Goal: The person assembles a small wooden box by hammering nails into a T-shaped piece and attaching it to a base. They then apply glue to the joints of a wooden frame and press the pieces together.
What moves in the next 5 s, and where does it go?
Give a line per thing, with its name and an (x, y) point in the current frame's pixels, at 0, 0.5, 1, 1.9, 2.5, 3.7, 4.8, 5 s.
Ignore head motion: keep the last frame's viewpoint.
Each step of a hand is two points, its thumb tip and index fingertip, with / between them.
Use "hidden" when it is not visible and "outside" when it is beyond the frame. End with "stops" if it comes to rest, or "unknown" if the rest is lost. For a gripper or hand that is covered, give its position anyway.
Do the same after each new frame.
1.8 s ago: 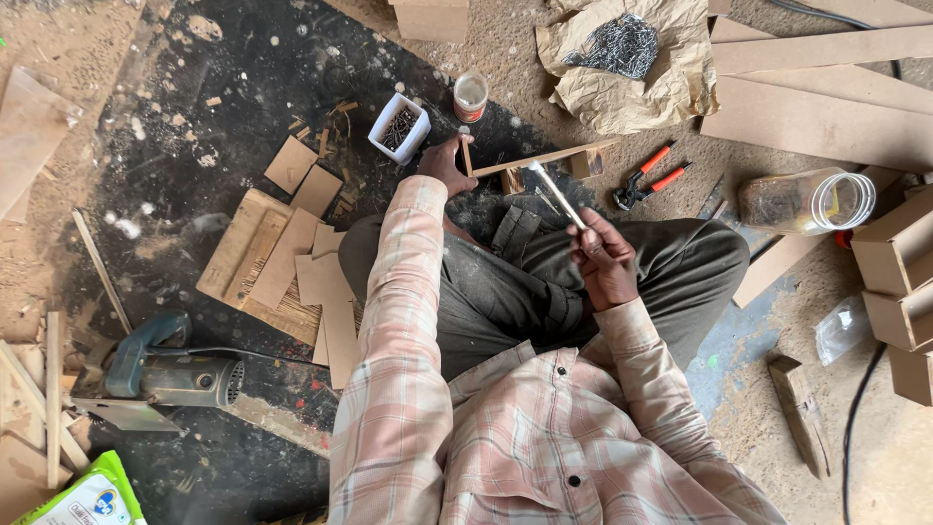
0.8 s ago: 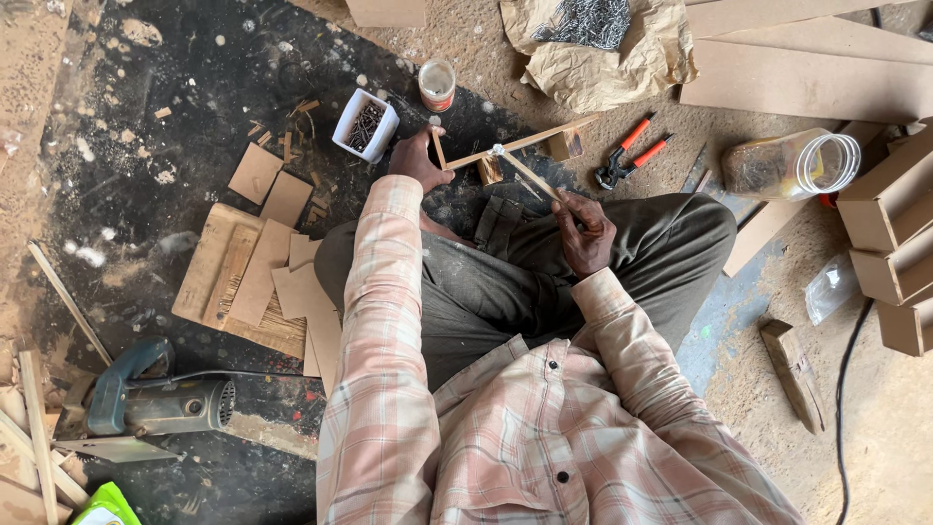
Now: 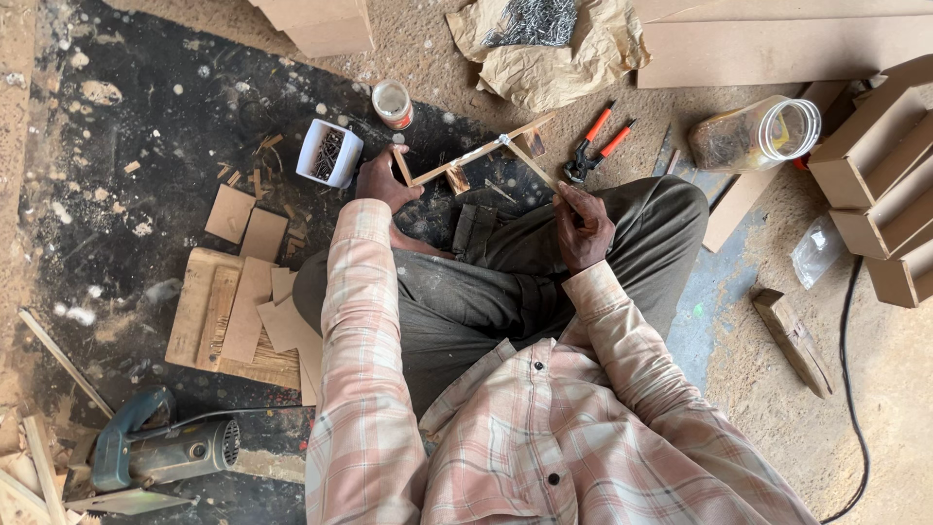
thin wooden glue stick: (534, 166) (549, 160) (555, 154) (561, 147) (568, 150) (577, 136) hidden hidden
small glue jar: (392, 104) (392, 104) (392, 104) (392, 104) (392, 104) (392, 104) (392, 104) (407, 124)
right hand: (556, 201)/(563, 185) (570, 196)/(576, 179) (576, 186)/(583, 175) (581, 185)/(586, 175) (583, 188)/(589, 178) (600, 175)/(603, 166) (411, 97)/(407, 96) (415, 97)/(408, 98)

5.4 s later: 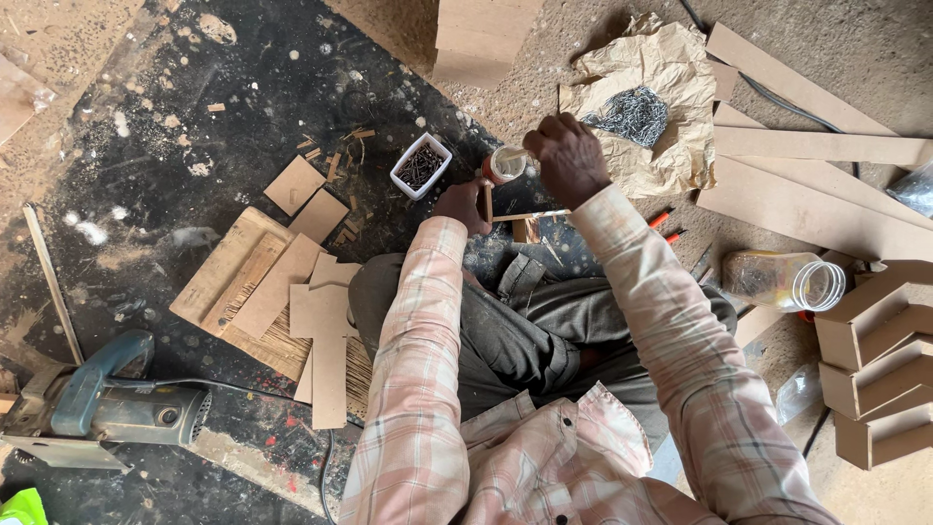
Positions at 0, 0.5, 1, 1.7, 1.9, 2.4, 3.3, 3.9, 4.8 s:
thin wooden glue stick: (519, 155) (558, 168) (533, 212) (523, 204) (521, 211) (527, 229) (526, 243) (534, 247) (536, 246)
right hand: (546, 146)/(533, 142) (596, 170)/(591, 157) (577, 226)/(574, 215) (563, 226)/(560, 210) (561, 233)/(559, 218) (560, 251)/(558, 236) (560, 273)/(555, 261) stops

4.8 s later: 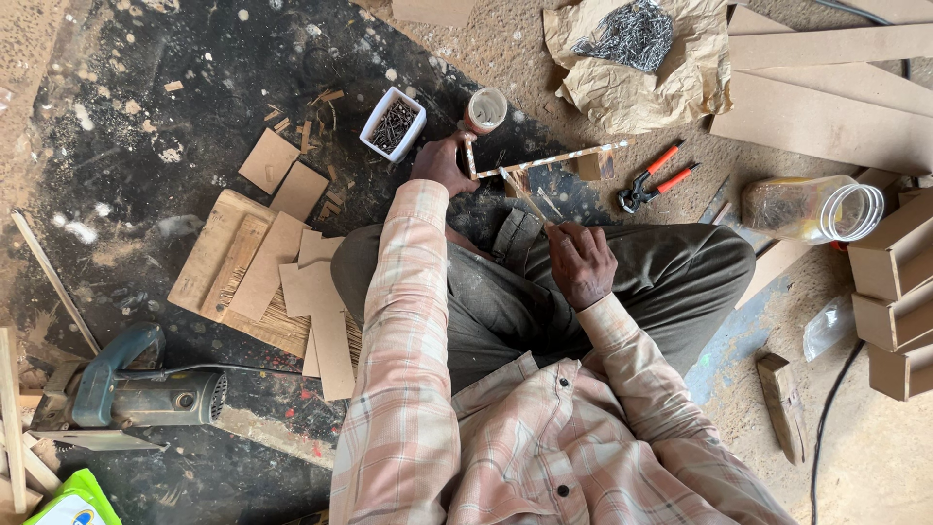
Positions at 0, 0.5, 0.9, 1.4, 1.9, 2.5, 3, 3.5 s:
thin wooden glue stick: (528, 200) (527, 200) (533, 195) (533, 204) (522, 119) (502, 107) stops
right hand: (553, 233)/(549, 222) (552, 241)/(542, 228) (550, 239)/(546, 227) (550, 247)/(547, 238) (559, 139)/(557, 133) (629, 185)/(658, 146) (604, 190)/(625, 143) (611, 197)/(625, 143)

